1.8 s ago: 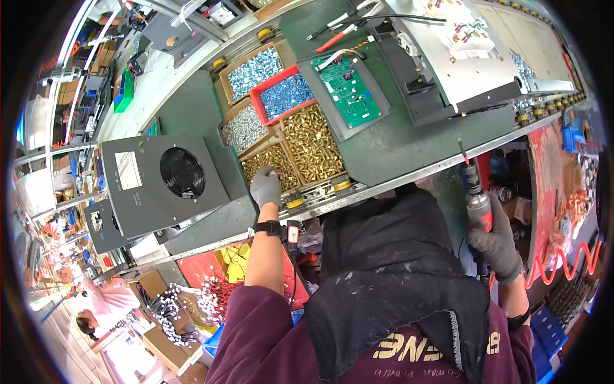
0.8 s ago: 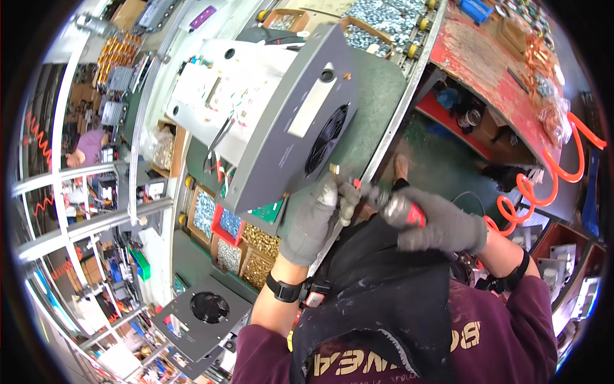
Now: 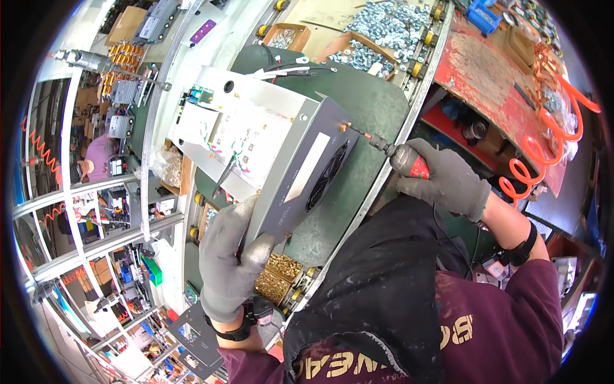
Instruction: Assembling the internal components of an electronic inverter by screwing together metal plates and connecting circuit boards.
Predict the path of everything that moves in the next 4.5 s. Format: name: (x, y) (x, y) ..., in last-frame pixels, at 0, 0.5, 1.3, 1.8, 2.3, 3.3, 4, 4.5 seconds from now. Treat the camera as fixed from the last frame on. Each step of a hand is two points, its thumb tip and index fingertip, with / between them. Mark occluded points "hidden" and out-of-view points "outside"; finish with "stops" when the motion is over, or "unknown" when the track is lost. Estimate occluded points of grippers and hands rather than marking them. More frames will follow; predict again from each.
red and silver pneumatic screwdriver: (404, 159) (467, 94) hidden hidden hidden hidden hidden hidden
metal inverter chassis: (264, 149) (252, 142) (257, 99) (289, 80) (343, 40) (261, 83) (244, 84) (259, 105)
green circuit board on grey panel: (262, 228) (262, 228) (262, 228) (313, 190) (250, 237) (230, 174) stops
left hand: (272, 238)/(257, 201) (265, 242)/(255, 227) (251, 185)/(240, 183) (281, 204)/(282, 199) (212, 244)/(215, 240) (280, 161)/(264, 151) (255, 128)/(236, 126) (296, 159)/(300, 151)
right hand: (405, 188)/(410, 154) (466, 98)/(470, 89) (403, 124)/(397, 89) (443, 58)/(443, 48) outside (355, 39)/(348, 53) (311, 14)/(308, 26) (336, 100)/(328, 94)

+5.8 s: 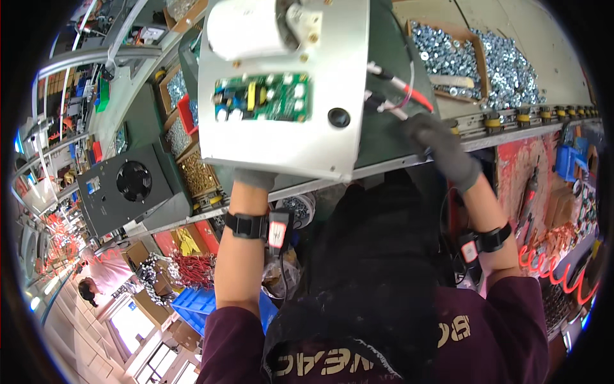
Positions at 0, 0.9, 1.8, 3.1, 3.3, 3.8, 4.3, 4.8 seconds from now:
metal inverter chassis: (288, 67) (272, 108) (273, 82) (270, 130) stops
thin red and black wire lead: hidden hidden hidden (185, 201) (163, 180) (212, 212) (237, 206) (242, 201)
silver flange nut: hidden hidden hidden hidden hidden (296, 222) (320, 212) (336, 202)
left hand: (295, 127)/(289, 103) (309, 120)/(304, 100) (308, 138)/(311, 120) (241, 244)/(243, 238) (240, 238)/(253, 235) (234, 220)/(249, 213) (269, 210)/(288, 212) (277, 210)/(250, 198)
right hand: (421, 133)/(408, 131) (338, 137)/(338, 123) (365, 128)/(348, 124) (196, 227)/(202, 223) (144, 176)/(160, 172) (299, 230)/(291, 218) (329, 216)/(316, 203) (340, 207)/(333, 193)

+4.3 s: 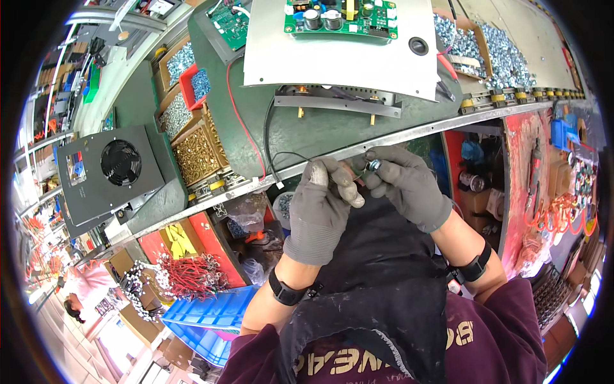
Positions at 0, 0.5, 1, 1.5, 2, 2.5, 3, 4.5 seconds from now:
thin red and black wire lead: (268, 163) (269, 162) (261, 166) (264, 161) (257, 148) (263, 141) (268, 144) (285, 153)
silver flange nut: (373, 164) (385, 157) (382, 153) hidden hidden hidden hidden hidden
left hand: (311, 165)/(335, 167) (321, 165)/(281, 157) (378, 167)/(367, 159) (367, 144)/(373, 153) (331, 97)/(324, 102) (330, 84)/(334, 84) (328, 83)/(333, 81) (340, 89)/(336, 71)
right hand: (387, 165)/(366, 156) (391, 161)/(380, 147) (392, 154)/(377, 144) (382, 144)/(373, 128) (381, 100)/(367, 90) (373, 96)/(363, 84) (378, 104)/(369, 91) (372, 93)/(367, 79)

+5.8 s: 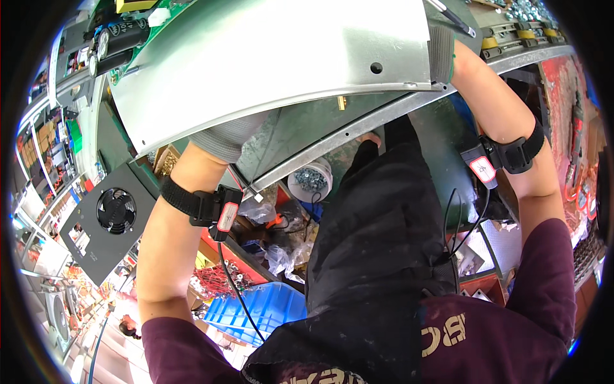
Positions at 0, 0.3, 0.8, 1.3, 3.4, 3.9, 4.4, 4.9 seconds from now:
left hand: (272, 72)/(270, 54) (271, 76)/(278, 48) (231, 95)/(231, 64) (242, 85)/(251, 68) (352, 61)/(333, 58) (353, 62)/(315, 48) (351, 69)/(315, 53) (354, 59)/(322, 47)
right hand: (352, 55)/(317, 33) (356, 40)/(330, 21) (347, 27)/(326, 19) (318, 44)/(302, 44) unknown

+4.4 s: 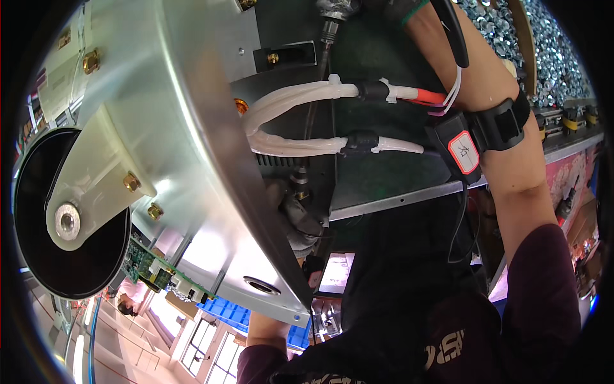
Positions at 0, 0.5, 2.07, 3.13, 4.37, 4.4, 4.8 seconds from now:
metal inverter chassis: (173, 144) (173, 144) (173, 144) (199, 71) (199, 93) (200, 91) (198, 83)
pneumatic driver with long socket shaft: (335, 12) outside hidden hidden hidden hidden hidden
left hand: (310, 193)/(278, 184) (313, 189)/(286, 174) (239, 252)/(248, 236) (267, 206)/(307, 166) (216, 190)/(240, 145) (217, 195)/(244, 145) (233, 200)/(267, 141)

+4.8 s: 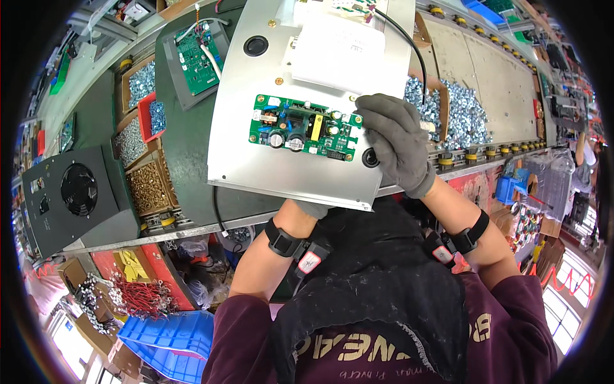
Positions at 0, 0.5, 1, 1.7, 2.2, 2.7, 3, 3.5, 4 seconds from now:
metal inverter chassis: (315, 79) (316, 79) (317, 77) (328, 51) (320, 60) (299, 109) (297, 100) (310, 111) (329, 108)
thin red and black wire lead: hidden (373, 155) (359, 159) (269, 105) (204, 74) stops
left hand: (320, 141)/(343, 122) (317, 134)/(340, 114) (315, 138)/(334, 119) (309, 193)/(306, 167) (306, 195)/(292, 175) (133, 161)/(148, 151) (157, 122)/(164, 131) (162, 111)/(175, 130) (164, 200)/(158, 198)
right hand: (374, 133)/(362, 116) (375, 132)/(363, 116) (374, 137)/(363, 121) (383, 180)/(377, 171) (380, 6)/outside (448, 57)/(446, 44) (413, 28)/(416, 25) (445, 63)/(448, 65) (511, 123)/(507, 113)

